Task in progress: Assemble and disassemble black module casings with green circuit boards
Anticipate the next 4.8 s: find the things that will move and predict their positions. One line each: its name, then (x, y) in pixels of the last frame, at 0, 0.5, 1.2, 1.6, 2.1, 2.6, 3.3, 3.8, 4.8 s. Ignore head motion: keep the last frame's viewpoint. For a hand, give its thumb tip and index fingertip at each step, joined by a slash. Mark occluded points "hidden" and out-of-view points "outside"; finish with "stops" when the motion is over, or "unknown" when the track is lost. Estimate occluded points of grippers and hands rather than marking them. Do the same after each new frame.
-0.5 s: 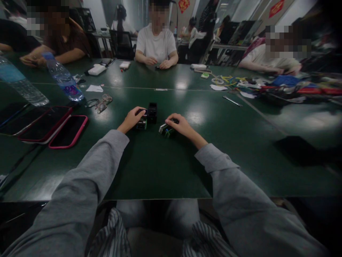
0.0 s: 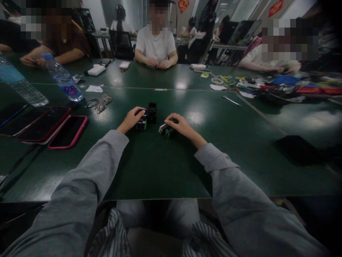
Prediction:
green circuit board: (166, 129) (166, 129) (166, 129) (166, 129) (173, 130) (176, 127) (177, 124) (174, 125) (183, 129)
right hand: (165, 121)/(166, 122) (165, 122)/(167, 122) (165, 121)/(167, 122) (166, 119)/(167, 119) (167, 133)/(171, 134) (172, 132)/(177, 121) (182, 122)/(179, 120) (182, 132)/(175, 119) (179, 131)/(180, 124)

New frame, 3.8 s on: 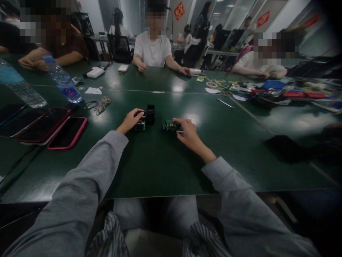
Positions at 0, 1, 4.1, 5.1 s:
green circuit board: (172, 126) (181, 130) hidden (168, 107)
black module casing: (285, 148) (285, 148) hidden (168, 109)
right hand: (179, 133)/(173, 120) (177, 132)/(178, 125) unknown

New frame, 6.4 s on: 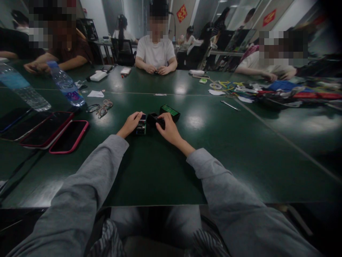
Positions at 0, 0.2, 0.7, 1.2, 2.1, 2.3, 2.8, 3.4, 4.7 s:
black module casing: (156, 121) (156, 120) (155, 122) (155, 122) (155, 122) (155, 121) (247, 152) (293, 155) (293, 155)
right hand: (158, 124)/(158, 119) (164, 118)/(163, 117) (159, 121)/(158, 117) (156, 124)/(157, 117) (156, 127)/(157, 116) (156, 127)/(157, 116) (247, 161)/(249, 143) (232, 132)/(233, 116) (150, 132)/(146, 126)

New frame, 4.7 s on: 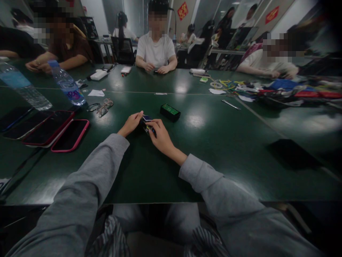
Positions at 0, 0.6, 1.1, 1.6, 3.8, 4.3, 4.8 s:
green circuit board: (148, 125) (149, 123) (153, 122) (154, 120) hidden hidden (294, 151)
right hand: (151, 131)/(146, 125) (151, 130)/(150, 125) (157, 124)/(158, 120) (161, 121)/(160, 121) unknown

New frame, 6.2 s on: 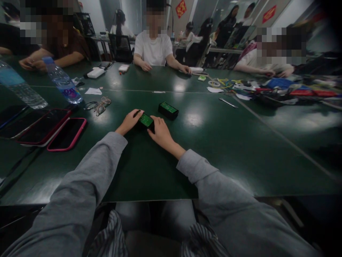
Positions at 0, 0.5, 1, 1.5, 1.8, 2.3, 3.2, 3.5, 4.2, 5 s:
left hand: (142, 112)/(144, 112) (145, 115)/(145, 111) (145, 115)/(145, 112) (145, 116)/(146, 111) stops
right hand: (150, 129)/(149, 117) (157, 128)/(153, 115) (151, 123)/(155, 116) (153, 124)/(155, 117) stops

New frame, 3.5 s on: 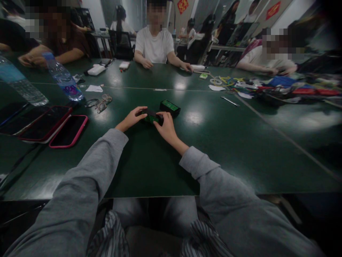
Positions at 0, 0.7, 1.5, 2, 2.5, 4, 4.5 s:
black module casing: (152, 116) (152, 116) (152, 116) (152, 116) (152, 116) (146, 120) (146, 120)
right hand: (156, 122)/(156, 115) (156, 122)/(156, 115) (156, 122)/(156, 115) (156, 122)/(156, 115) (156, 122)/(156, 115) (151, 128)/(143, 123) (151, 129)/(142, 124)

